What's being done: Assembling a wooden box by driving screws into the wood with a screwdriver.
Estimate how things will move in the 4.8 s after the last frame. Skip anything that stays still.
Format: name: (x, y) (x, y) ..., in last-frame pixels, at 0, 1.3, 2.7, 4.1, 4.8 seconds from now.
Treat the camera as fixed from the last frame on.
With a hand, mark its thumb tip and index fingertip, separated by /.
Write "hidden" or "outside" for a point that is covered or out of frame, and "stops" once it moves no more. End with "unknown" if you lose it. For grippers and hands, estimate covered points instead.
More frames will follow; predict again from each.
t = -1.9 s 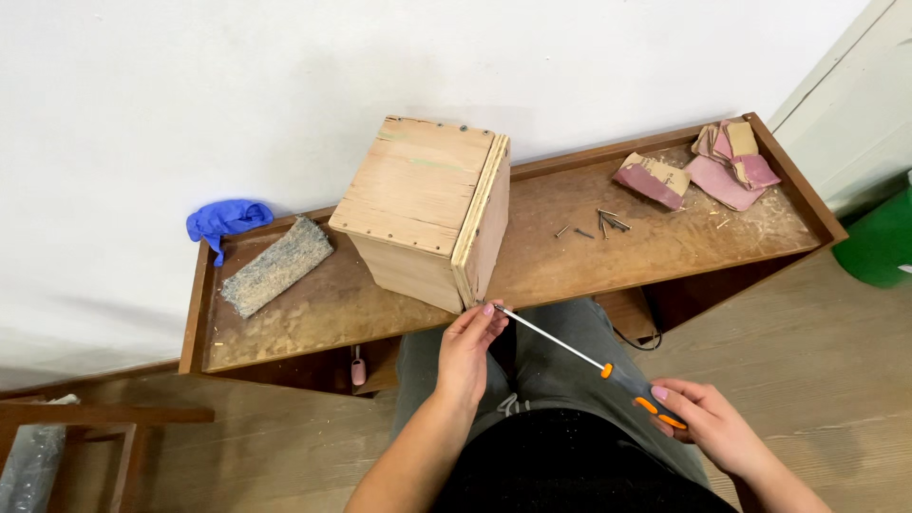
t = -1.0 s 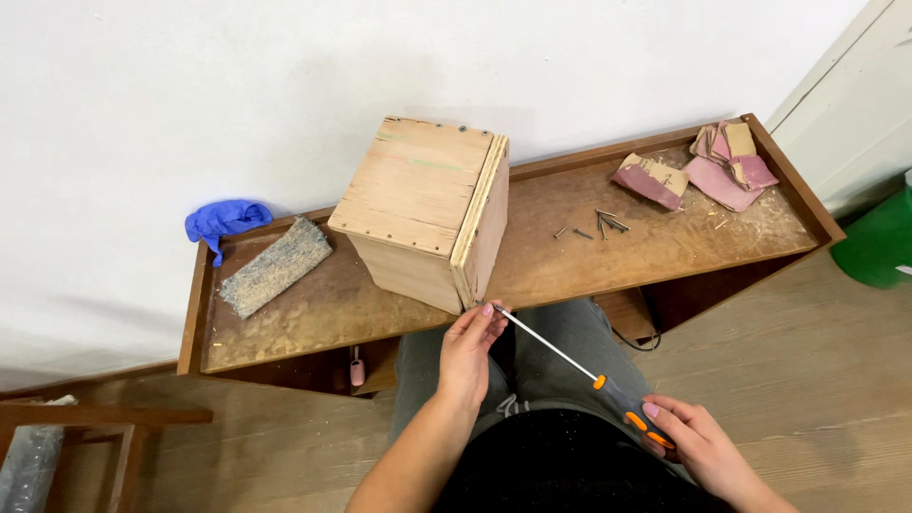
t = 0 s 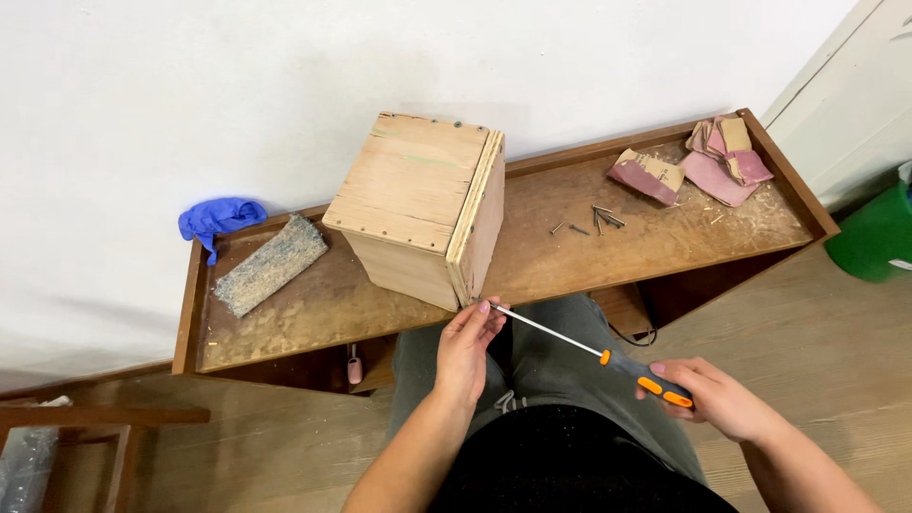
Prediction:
gray and orange screwdriver: (607, 358) (636, 356) (591, 360) (527, 134) (574, 133)
plywood box: (420, 208) (420, 208) (420, 208) (439, 225) (436, 233)
small metal screw: (486, 302) (508, 306) (598, 246) stops
small metal screw: hidden hidden hidden (444, 318) (424, 288)
small metal screw: hidden hidden hidden (492, 288) (469, 264)
small metal screw: hidden hidden hidden (525, 264) (504, 241)
left hand: (488, 305)/(498, 302) (489, 309)/(502, 303) (453, 276)/(414, 236) (355, 236)/(384, 233) (378, 253)/(367, 215)
right hand: (655, 368)/(637, 404) (683, 376)/(670, 372) (629, 378)/(619, 375) (502, 194)/(513, 187) (562, 189)/(574, 177)

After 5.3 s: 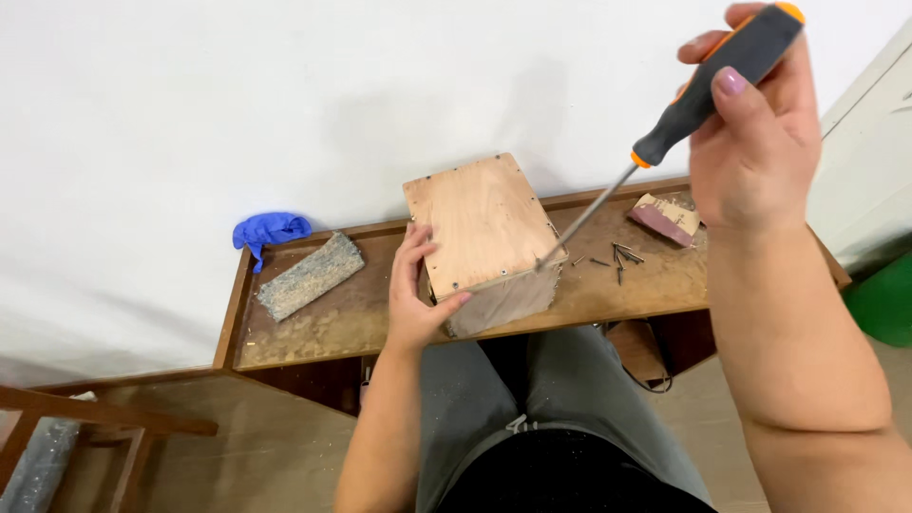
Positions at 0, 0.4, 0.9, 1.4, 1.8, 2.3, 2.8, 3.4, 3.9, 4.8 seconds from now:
gray and orange screwdriver: (644, 157) (488, 175) (473, 196) (475, 201) (432, 195) (440, 204) (410, 204) (427, 188) (424, 184) (407, 178)
left hand: (471, 293)/(441, 250) (476, 296)/(435, 244) (477, 299)/(435, 247) (476, 299)/(436, 248) (477, 299)/(435, 248) (452, 285)/(421, 225) (442, 126)/(409, 71) (422, 125)/(402, 42) (415, 125)/(402, 75) (413, 136)/(384, 94)
right hand: (712, 86)/(733, 30) (537, 55)/(498, 43) (489, 114)/(471, 96) (488, 126)/(475, 105) (386, 120)/(390, 91) (434, 60)/(382, 131) (431, 160)/(421, 135) (425, 166)/(414, 159) (432, 170)/(400, 155) (446, 187)/(424, 179)

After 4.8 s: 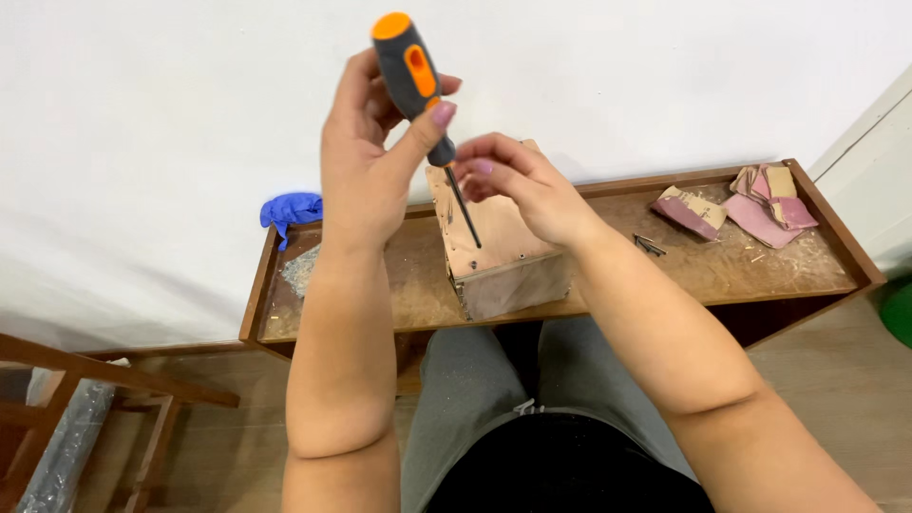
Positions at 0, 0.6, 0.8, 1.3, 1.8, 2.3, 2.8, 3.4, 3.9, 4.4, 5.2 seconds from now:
gray and orange screwdriver: (440, 151) (385, 132) (382, 126) (491, 146) (504, 149) (506, 154) (520, 157) (539, 169) (529, 166) (524, 153) (515, 155)
small metal screw: (473, 265) (474, 260) (494, 231) (637, 241) hidden hidden hidden hidden hidden hidden hidden
small metal screw: (522, 256) (522, 256) (522, 256) (522, 256) (522, 256) (522, 256) (522, 256) (534, 254) (554, 249) (558, 252) (551, 253)
left hand: (449, 107)/(422, 65) (383, 78)/(335, 40) (375, 71)/(326, 35) (498, 93)/(468, 55) (519, 103)/(487, 62) (520, 108)/(486, 67) (552, 123)/(509, 88) (562, 218)/(532, 205) (536, 220)/(554, 213) (536, 219)/(541, 239) (532, 149)/(506, 135)
right hand: (476, 165)/(453, 158) (475, 262)/(481, 266) (497, 234)/(486, 232) (639, 245)/(639, 231) (563, 223)/(560, 213) (520, 249)/(527, 251) (532, 244)/(527, 237) (499, 66)/(513, 76) (543, 8)/(529, 51) (471, 71)/(518, 44) (486, 84)/(474, 46)

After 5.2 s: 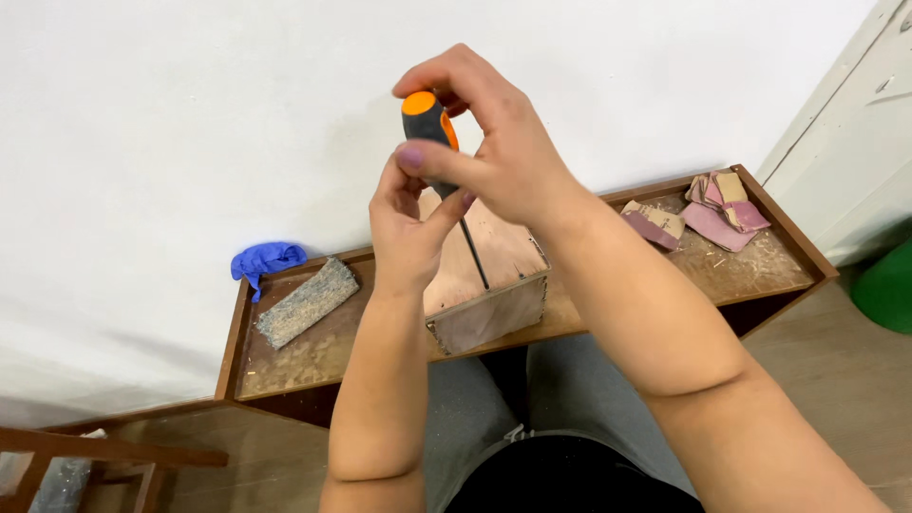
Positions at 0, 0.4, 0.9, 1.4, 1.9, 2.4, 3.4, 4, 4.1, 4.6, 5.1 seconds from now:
gray and orange screwdriver: (452, 197) (452, 194) (458, 192) (455, 196) (450, 200) (456, 199) (457, 193) (467, 193) (466, 194) (459, 185) (440, 177)
left hand: (471, 187)/(446, 176) (468, 183)/(443, 174) (468, 182)/(438, 178) (459, 182)/(441, 175) (468, 186)/(447, 176) (459, 185)/(459, 163) (473, 182)/(450, 162) (458, 184)/(471, 154) (473, 186)/(459, 163) (478, 185)/(456, 153) (462, 171)/(425, 148)
right hand: (408, 140)/(395, 105) (419, 132)/(419, 99) (414, 146)/(429, 86) (440, 126)/(400, 96) (439, 139)/(399, 102) (447, 132)/(413, 101) (448, 139)/(437, 83) (472, 119)/(435, 97) (449, 144)/(439, 87) (484, 167)/(457, 144) (485, 290)/(493, 278)

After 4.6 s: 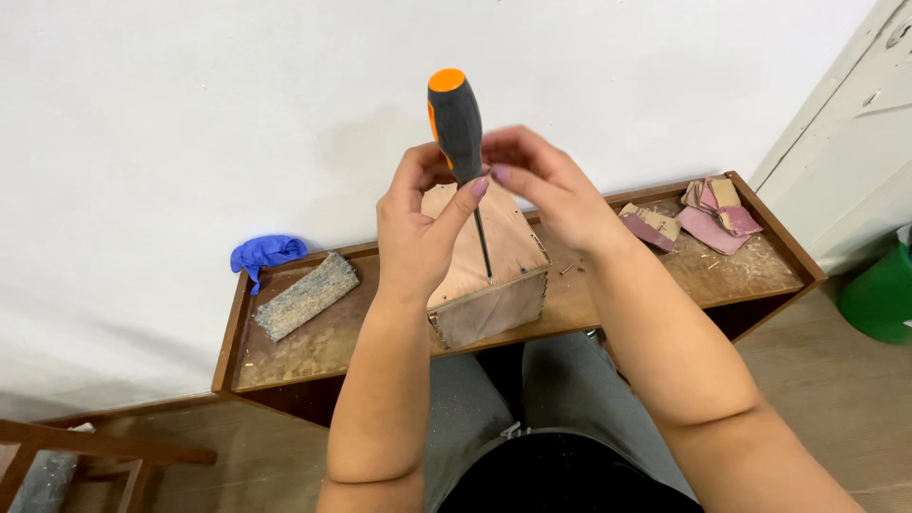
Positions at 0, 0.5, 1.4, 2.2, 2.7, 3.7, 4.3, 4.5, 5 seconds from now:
gray and orange screwdriver: (470, 181) (452, 172) (401, 170) (403, 176) (417, 180) (499, 186) (507, 188) (510, 186) (528, 201)
small metal screw: (489, 279) (489, 274) (483, 278) (477, 280) (547, 215) hidden hidden hidden hidden
left hand: (489, 181)/(468, 150) (474, 167)/(438, 144) (420, 164)/(378, 143) (423, 168)/(381, 149) (435, 173)/(395, 153) (514, 182)/(489, 158) (524, 184)/(496, 158) (527, 184)/(499, 158) (555, 195)/(516, 171)
right hand: (495, 163)/(468, 142) (488, 288)/(496, 277) (485, 283)/(488, 285) (485, 284)/(485, 287) (548, 224)/(541, 217) (552, 224)/(551, 207) stops

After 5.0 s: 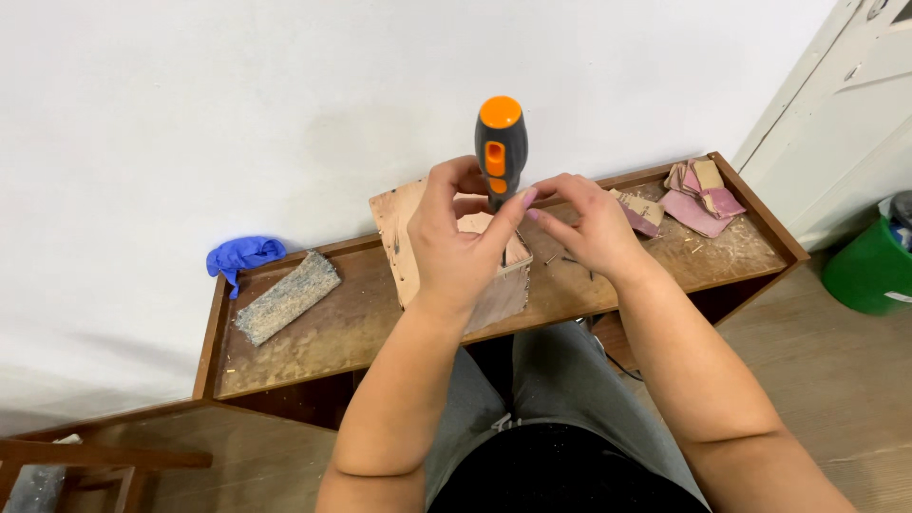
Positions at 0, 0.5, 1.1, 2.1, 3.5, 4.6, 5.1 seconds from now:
gray and orange screwdriver: (502, 197) (521, 197) (503, 189) stops
left hand: (529, 189)/(487, 165) (541, 193)/(510, 175) (500, 197)/(498, 178) (516, 179)/(499, 160) (511, 181)/(500, 153) (512, 179)/(508, 141) (515, 183)/(505, 146)
right hand: (526, 215)/(526, 195) (539, 166)/(548, 73) (499, 62)/(475, 107) (506, 109)/(489, 62) (496, 139)/(506, 80) (522, 131)/(509, 61) (539, 124)/(518, 66)

